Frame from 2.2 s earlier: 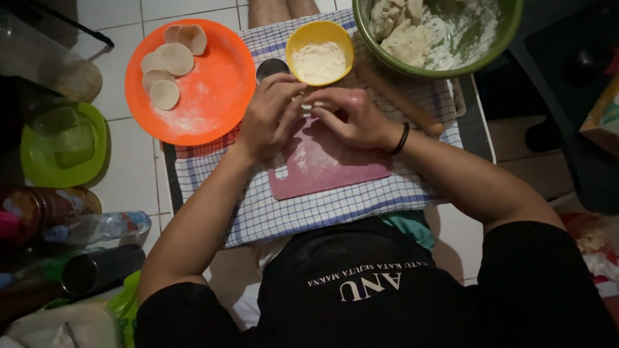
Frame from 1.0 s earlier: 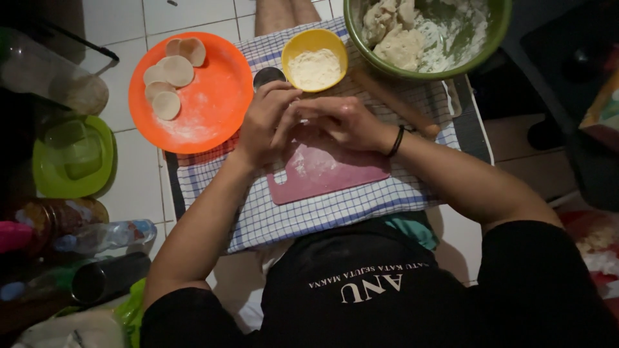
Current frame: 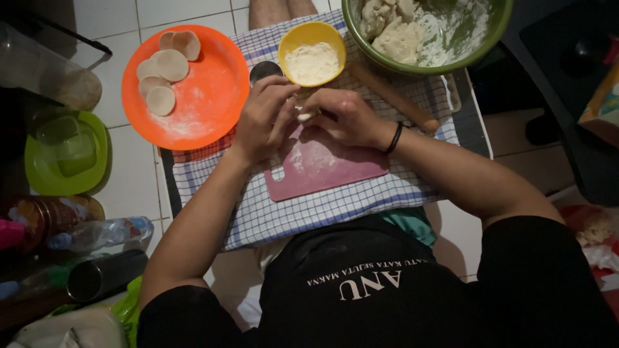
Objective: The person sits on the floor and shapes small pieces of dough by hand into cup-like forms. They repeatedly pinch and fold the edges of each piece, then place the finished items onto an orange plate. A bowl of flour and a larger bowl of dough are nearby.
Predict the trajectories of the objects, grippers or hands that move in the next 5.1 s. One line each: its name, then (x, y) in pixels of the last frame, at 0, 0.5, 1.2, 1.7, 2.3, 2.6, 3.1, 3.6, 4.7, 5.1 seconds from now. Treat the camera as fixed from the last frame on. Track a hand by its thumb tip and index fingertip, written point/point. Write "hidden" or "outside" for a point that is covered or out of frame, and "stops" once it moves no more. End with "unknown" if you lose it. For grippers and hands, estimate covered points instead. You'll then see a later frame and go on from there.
small piece of dough: (306, 116) (307, 117) (306, 113) (302, 107) (305, 106) (305, 100) (308, 107) (307, 108) hidden hidden
left hand: (291, 101)/(297, 85) (289, 102)/(297, 86) (303, 110)/(303, 104) (298, 109)/(299, 103) (301, 109)/(300, 103) (300, 108)/(295, 83) (291, 104)/(297, 89) (294, 102)/(301, 94) (291, 101)/(298, 96) (288, 98)/(296, 98)
right hand: (305, 119)/(301, 110) (305, 124)/(302, 118) (310, 117)/(304, 106) (312, 101)/(300, 98) (304, 110)/(297, 96) (306, 102)/(293, 92) (306, 106)/(299, 107) (308, 107)/(297, 106) (308, 107)/(290, 99) (309, 117)/(295, 107)

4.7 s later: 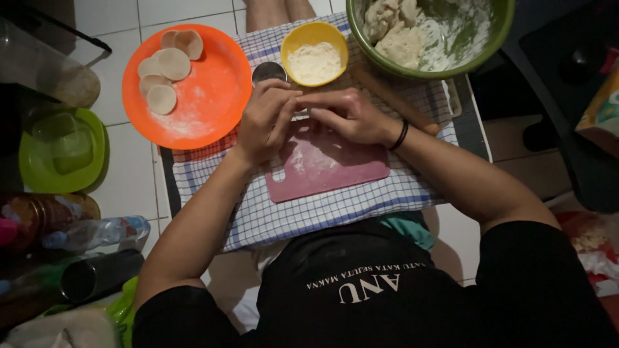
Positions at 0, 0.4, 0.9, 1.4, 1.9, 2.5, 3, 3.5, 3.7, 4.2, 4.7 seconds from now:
small piece of dough: hidden hidden hidden (325, 99) (314, 96) (319, 105) (317, 103) (318, 103) (319, 104) (318, 101) (313, 93)
right hand: (310, 108)/(291, 100) (310, 118)/(297, 108) (308, 112)/(299, 107) (314, 107)/(303, 104) (309, 119)/(297, 83) (306, 125)/(296, 95) (305, 123)/(294, 89) (308, 113)/(294, 98) (309, 113)/(295, 105) (305, 116)/(297, 95) (315, 93)/(299, 86)

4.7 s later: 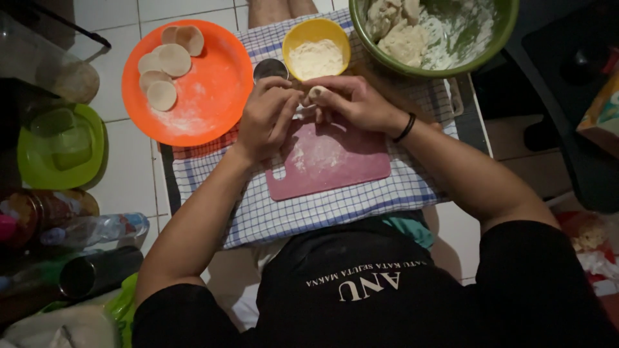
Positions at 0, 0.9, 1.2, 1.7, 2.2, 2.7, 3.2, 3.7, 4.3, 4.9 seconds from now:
small piece of dough: (316, 93) (322, 93) (320, 95) (321, 107) (324, 101) (322, 107) (321, 100) (322, 99) (315, 99) (322, 104)
right hand: (318, 92)/(302, 85) (315, 104)/(300, 87) (310, 110)/(301, 91) (311, 117)/(306, 104) (304, 113)/(298, 103) (311, 114)/(305, 114) (308, 121)/(300, 91) (311, 104)/(301, 99) (316, 96)/(298, 99) (315, 108)/(302, 98)

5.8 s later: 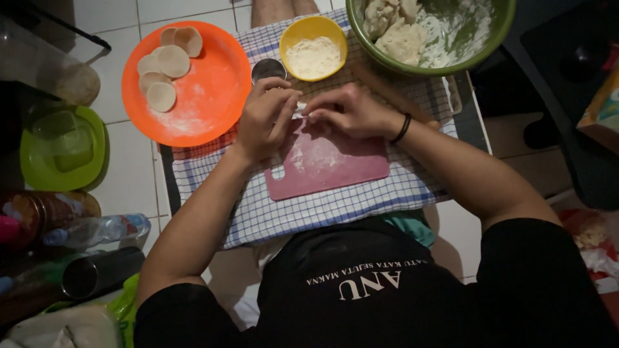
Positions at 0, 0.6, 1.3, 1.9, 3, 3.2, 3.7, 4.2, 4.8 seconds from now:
small piece of dough: hidden hidden hidden (316, 106) (320, 95) (320, 99) (315, 92) stops
right hand: (310, 114)/(299, 110) (303, 137)/(295, 129) (315, 119)/(301, 115) (310, 109)/(302, 107) (310, 110)/(304, 93) (312, 113)/(305, 101) (308, 118)/(302, 78) (307, 111)/(300, 90) (309, 101)/(299, 87)

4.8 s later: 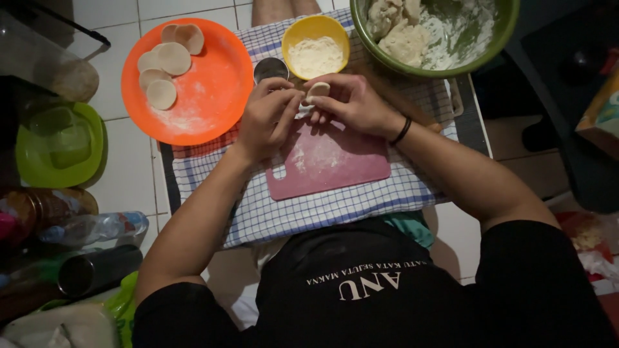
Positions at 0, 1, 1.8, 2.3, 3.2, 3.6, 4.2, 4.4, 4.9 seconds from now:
small piece of dough: (317, 92) (312, 96) (322, 94) (321, 91) (309, 104) (312, 106) (322, 103) (321, 102) (309, 105)
left hand: (296, 97)/(301, 96) (297, 96)/(301, 95) (298, 99)/(300, 99) (301, 98)/(301, 97) (298, 99)/(300, 97) (302, 103)/(302, 92) (309, 115)/(306, 87) (310, 102)/(311, 89) (291, 86)/(302, 74)
right hand: (311, 100)/(301, 86) (320, 85)/(304, 87) (316, 90)/(303, 90) (314, 106)/(307, 84) (314, 98)/(302, 99) (311, 106)/(302, 96) (317, 105)/(306, 99) (307, 106)/(300, 96) (294, 118)/(294, 107)

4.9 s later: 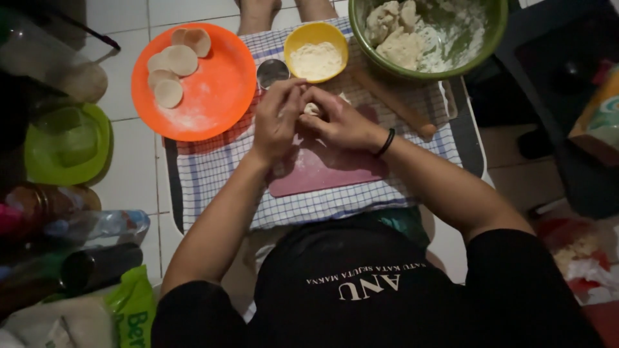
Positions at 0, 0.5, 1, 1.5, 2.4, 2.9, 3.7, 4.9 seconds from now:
left hand: (294, 92)/(305, 80) (268, 89)/(298, 82) (272, 83)/(305, 82) (283, 86)/(311, 84) (285, 85)/(310, 102) (284, 88)/(315, 93) (283, 87)/(312, 90) (271, 79)/(308, 84)
right hand: (296, 123)/(297, 113) (306, 111)/(301, 120) (304, 106)/(296, 109) (301, 104)/(291, 111) (301, 111)/(293, 112) (290, 108)/(289, 120) (294, 102)/(318, 132) (291, 109)/(274, 101)

